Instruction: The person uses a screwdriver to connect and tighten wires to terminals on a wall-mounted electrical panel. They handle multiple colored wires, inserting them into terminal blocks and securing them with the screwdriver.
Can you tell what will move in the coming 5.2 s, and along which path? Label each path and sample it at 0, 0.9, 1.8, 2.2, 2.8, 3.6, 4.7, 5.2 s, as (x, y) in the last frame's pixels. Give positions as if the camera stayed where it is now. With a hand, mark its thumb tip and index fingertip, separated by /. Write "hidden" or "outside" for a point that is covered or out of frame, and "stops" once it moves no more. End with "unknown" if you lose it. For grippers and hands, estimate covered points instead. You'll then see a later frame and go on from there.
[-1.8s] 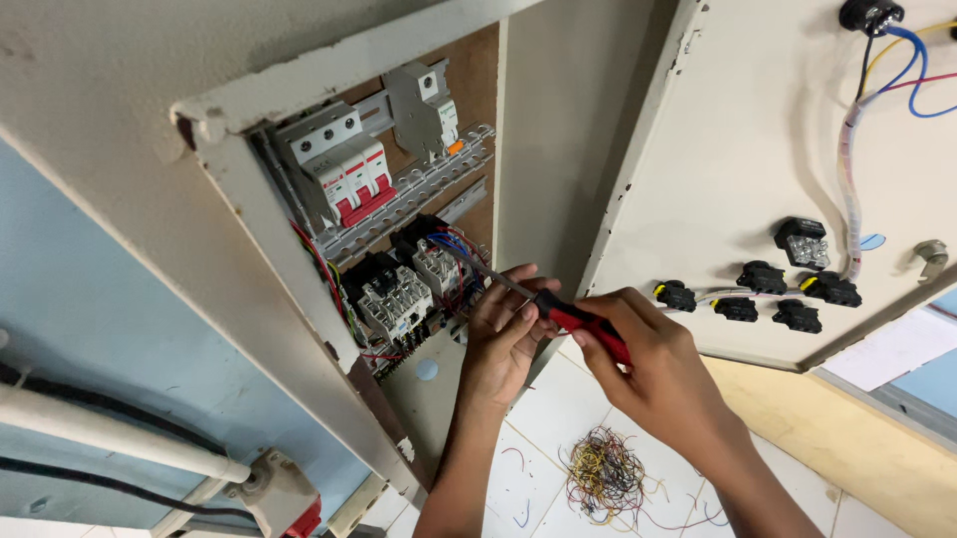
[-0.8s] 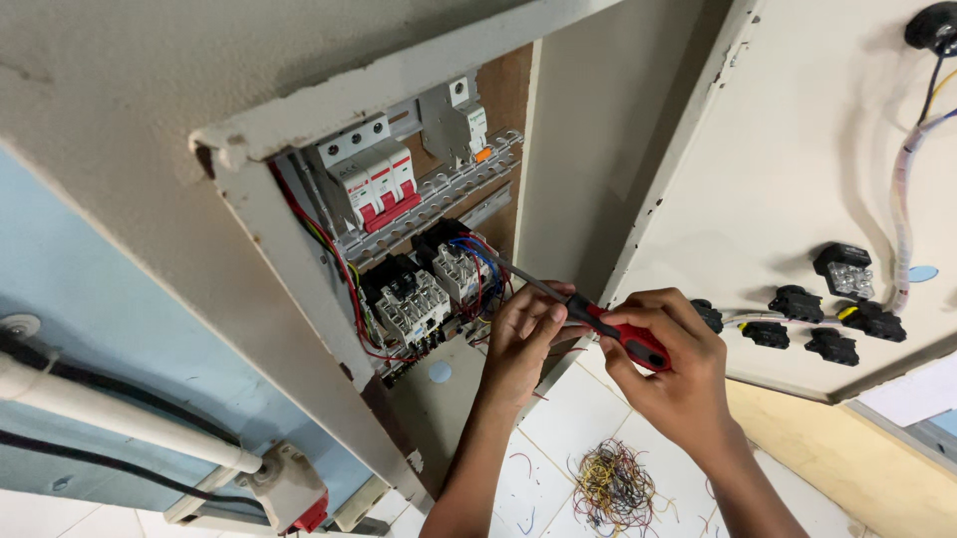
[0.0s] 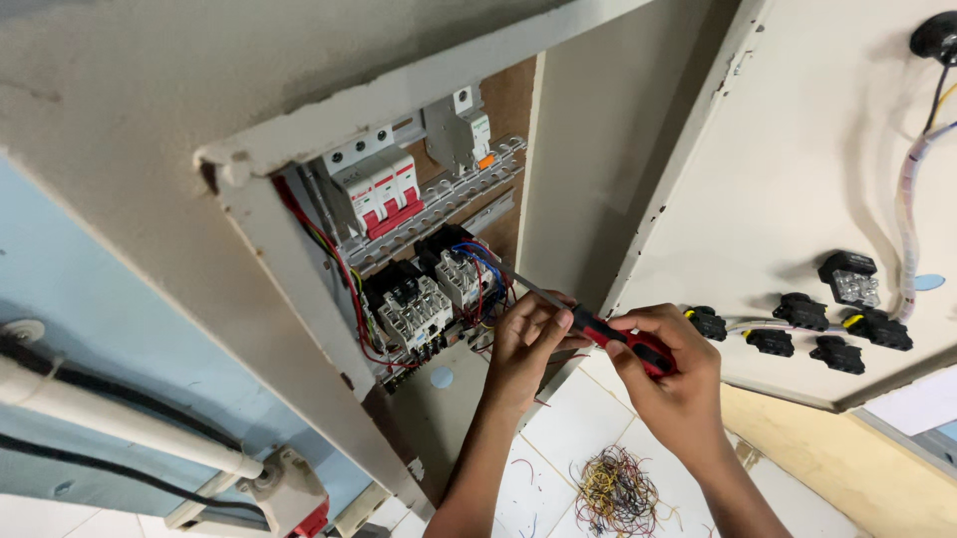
red and black screwdriver: (583, 318) (584, 310) (588, 327) (578, 327) (576, 394) (520, 473) (516, 414) (568, 417)
blue wire: (484, 260) (484, 260) (484, 260) (484, 260) (493, 273) (516, 282) (564, 373) (562, 373)
long red wire: hidden hidden hidden hidden hidden (550, 338) (641, 424) (613, 437)
left hand: (568, 316)/(570, 308) (575, 314)/(578, 313) (576, 319)/(572, 291) (568, 313)/(567, 295) (558, 344)/(584, 357) (535, 434)/(547, 441) (543, 378)/(527, 361) (607, 388)/(599, 380)
right hand: (615, 341)/(612, 328) (624, 338)/(601, 333) (606, 351)/(610, 339) (600, 359)/(592, 348) (499, 260)/(494, 244) (518, 260)/(528, 269) (621, 398)/(621, 384) (618, 389)/(609, 406)

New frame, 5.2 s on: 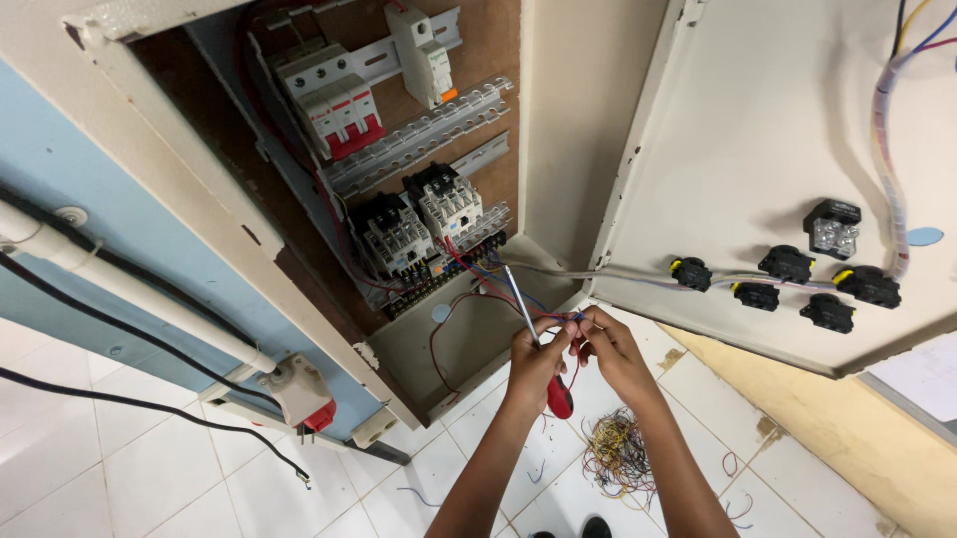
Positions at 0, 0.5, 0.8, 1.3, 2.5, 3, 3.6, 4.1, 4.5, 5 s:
red and black screwdriver: (538, 347) (548, 342) (552, 341) (539, 355) (518, 361) (486, 335) (487, 348) (509, 345) (500, 349) (500, 361)
blue wire: (541, 309) (535, 312) (537, 307) (526, 308) (542, 273) stops
long red wire: (576, 366) (572, 351) (579, 409) (563, 399) (598, 406) (563, 416) (564, 443) (581, 394) (572, 403) hidden
left hand: (576, 323)/(572, 317) (571, 315)/(573, 318) (573, 311)/(575, 316) (553, 324)/(560, 324) (541, 345)/(534, 330) (494, 295)/(511, 303) (505, 309)/(516, 305) (552, 327)/(548, 319) (527, 327)/(533, 324) (515, 337)/(527, 347)
right hand: (583, 323)/(573, 338) (580, 338)/(583, 358) (580, 339)/(581, 357) (573, 339)/(571, 355) (593, 333)/(573, 328) (545, 350)/(540, 369) (594, 334)/(576, 330) (563, 327)/(558, 335) (579, 335)/(579, 339) (570, 392)/(565, 357)

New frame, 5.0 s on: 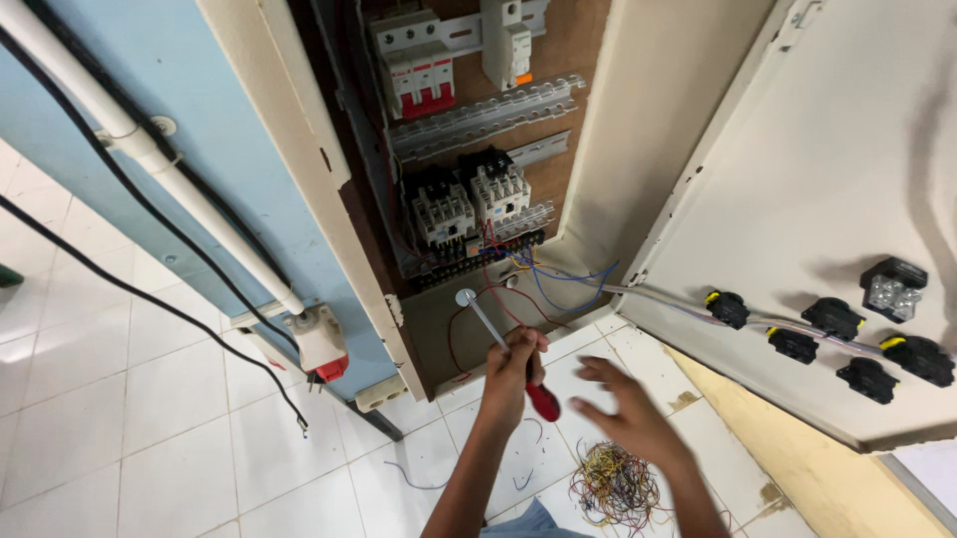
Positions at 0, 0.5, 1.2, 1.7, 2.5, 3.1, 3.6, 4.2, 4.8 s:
red and black screwdriver: (511, 356) (570, 348) (550, 315) (549, 314) (556, 299) (543, 295) (540, 290) (544, 290) (531, 298)
short red wire: (492, 242) (492, 242) (493, 243) (491, 236) (491, 240) (499, 258) (507, 263) (499, 260) (493, 242)
left hand: (532, 335)/(541, 348) (479, 328)/(497, 335) (490, 267)/(492, 251) (497, 243)/(504, 241) (496, 244)/(504, 243) (493, 257)/(505, 250) (498, 269)/(501, 262) (480, 302)/(477, 289) (489, 251)/(491, 248)
right hand: (575, 402)/(577, 366) (583, 380)/(570, 341) (563, 343)/(552, 304) (562, 342)/(548, 307) (578, 338)/(563, 295) (559, 319)/(552, 290) (551, 318)/(546, 284) (560, 314)/(559, 298) (539, 325)/(539, 306)

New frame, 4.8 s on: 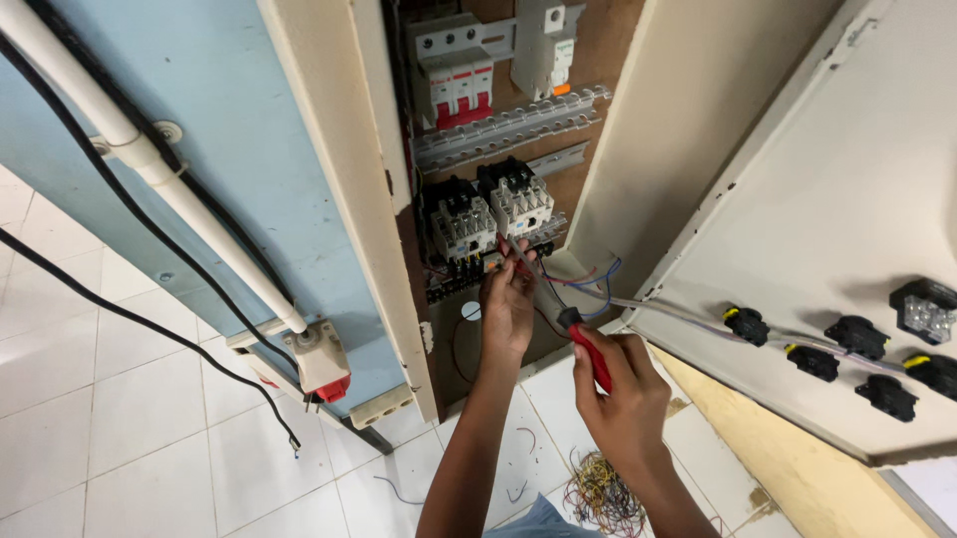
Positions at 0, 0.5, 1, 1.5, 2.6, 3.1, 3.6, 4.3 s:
short red wire: (511, 254) (513, 254) (513, 251) (509, 255) (505, 276) (505, 276) (505, 276) (507, 254)
left hand: (507, 264)/(510, 260) (517, 266)/(529, 260) (522, 264)/(525, 264) (522, 268)/(529, 260) (507, 457)/(516, 452) unknown
right hand: (579, 346)/(579, 326) (563, 346)/(562, 332) (603, 344)/(603, 312) (572, 368)/(576, 349) (583, 362)/(586, 326) (582, 360)/(580, 333) (589, 354)/(592, 336) (584, 349)/(557, 343)

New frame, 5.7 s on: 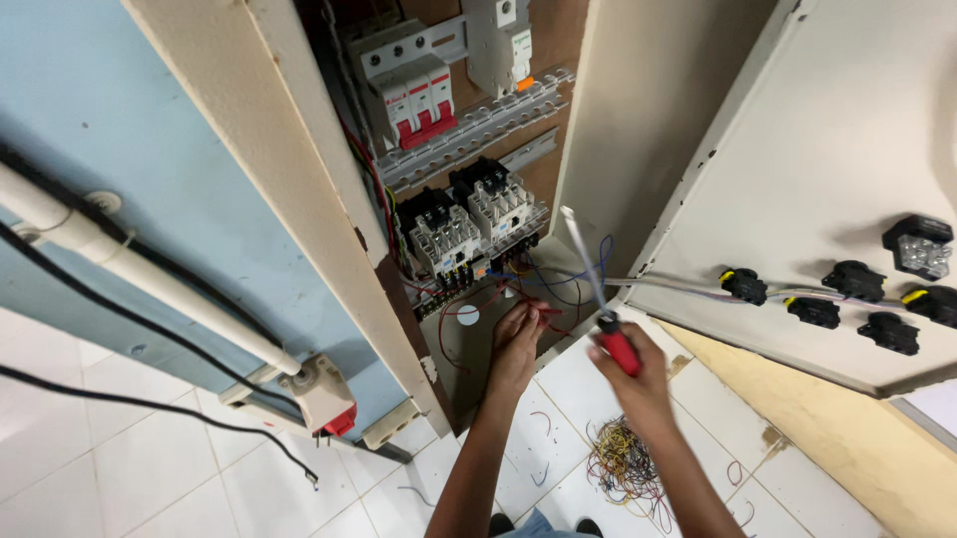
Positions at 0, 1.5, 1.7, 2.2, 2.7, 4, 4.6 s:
red and black screwdriver: (606, 317) (659, 383) (620, 358) (595, 307) (592, 312) stops
left hand: (536, 307)/(541, 302) (526, 321)/(534, 322) (521, 321)/(531, 320) (525, 308)/(530, 308) (526, 312)/(533, 309) (519, 320)/(528, 317) (514, 320)/(525, 320)
right hand: (586, 350)/(598, 337) (669, 412)/(677, 392) (632, 390)/(629, 368) (611, 329)/(602, 310) (605, 332)/(600, 312) (606, 341)/(599, 323) (602, 333)/(595, 316)

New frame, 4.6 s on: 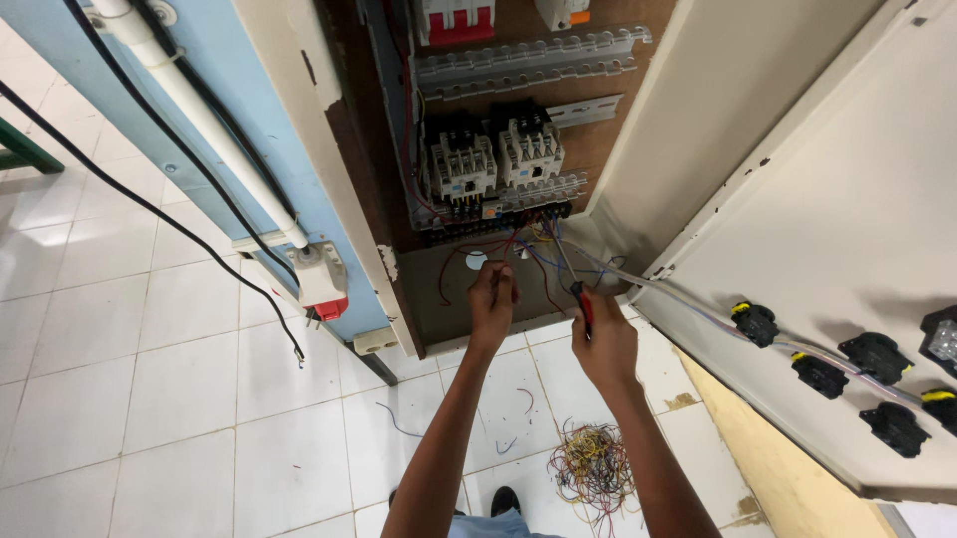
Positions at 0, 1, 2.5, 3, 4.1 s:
red and black screwdriver: (577, 288) (599, 309) (570, 294) stops
short red wire: (508, 251) (535, 339) (516, 426) stops
short red wire: (544, 278) (544, 278) (514, 240) (512, 241) (502, 243)
left hand: (504, 267)/(514, 271) (530, 338)/(542, 342) (509, 253)/(507, 251) (505, 250)/(507, 255) (486, 259)/(496, 260)
right hand: (582, 310)/(583, 292) (608, 322)/(600, 317) (578, 317)/(575, 291) stops

